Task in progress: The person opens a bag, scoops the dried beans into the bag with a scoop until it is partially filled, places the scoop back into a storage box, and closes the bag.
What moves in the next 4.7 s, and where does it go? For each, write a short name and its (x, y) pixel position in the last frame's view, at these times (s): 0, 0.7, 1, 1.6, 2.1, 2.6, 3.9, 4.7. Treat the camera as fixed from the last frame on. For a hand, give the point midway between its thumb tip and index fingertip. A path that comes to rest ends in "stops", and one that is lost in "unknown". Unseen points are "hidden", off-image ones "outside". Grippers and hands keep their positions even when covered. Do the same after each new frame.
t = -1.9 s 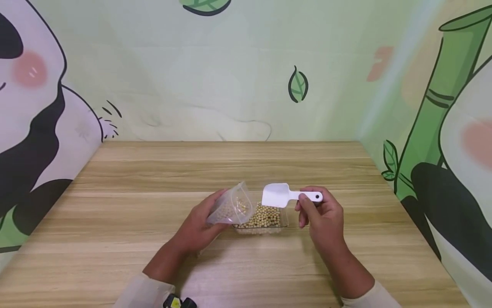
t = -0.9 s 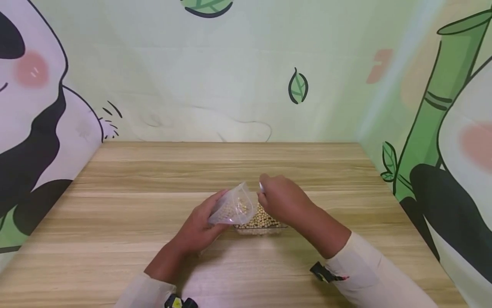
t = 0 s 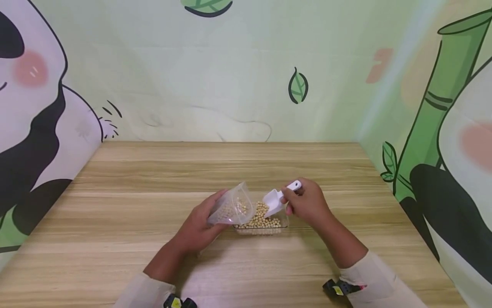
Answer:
white plastic scoop: (281, 197) (275, 202) (272, 204) (268, 206) (272, 205) (276, 204) (269, 200) (267, 203)
right hand: (277, 187) (276, 194) (273, 197) (271, 198) (278, 197) (285, 197) (276, 195) (274, 200)

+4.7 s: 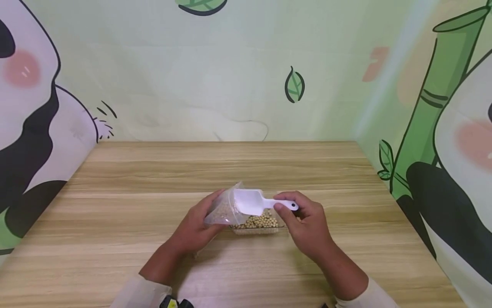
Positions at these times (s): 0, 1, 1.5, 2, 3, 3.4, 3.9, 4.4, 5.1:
clear plastic zip bag: (223, 211) (227, 211) (228, 210) (226, 211) (222, 211) (219, 213) (216, 216) (216, 220) (217, 233)
white plastic scoop: (263, 203) (276, 207) (279, 212) (279, 212) (278, 214) (283, 219) stops
left hand: (226, 202) (226, 202) (225, 202) (224, 202) (221, 199) (218, 200) (214, 199) (212, 202) (215, 212)
right hand: (271, 200) (273, 204) (276, 204) (281, 201) (283, 198) (280, 192) (251, 209) (236, 213) (228, 225)

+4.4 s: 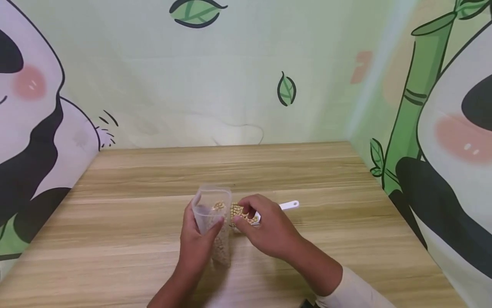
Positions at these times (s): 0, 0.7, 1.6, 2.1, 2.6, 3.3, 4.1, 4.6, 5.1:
clear plastic zip bag: (214, 219) (215, 230) (219, 239) (219, 240) (222, 234) (232, 238) (232, 241) stops
left hand: (211, 201) (214, 211) (194, 213) (198, 204) (194, 210) (207, 219) (206, 219) (219, 217) (221, 219)
right hand: (233, 210) (225, 222) (228, 217) (232, 220) (249, 211) (254, 216) (254, 216) (243, 216) (244, 219)

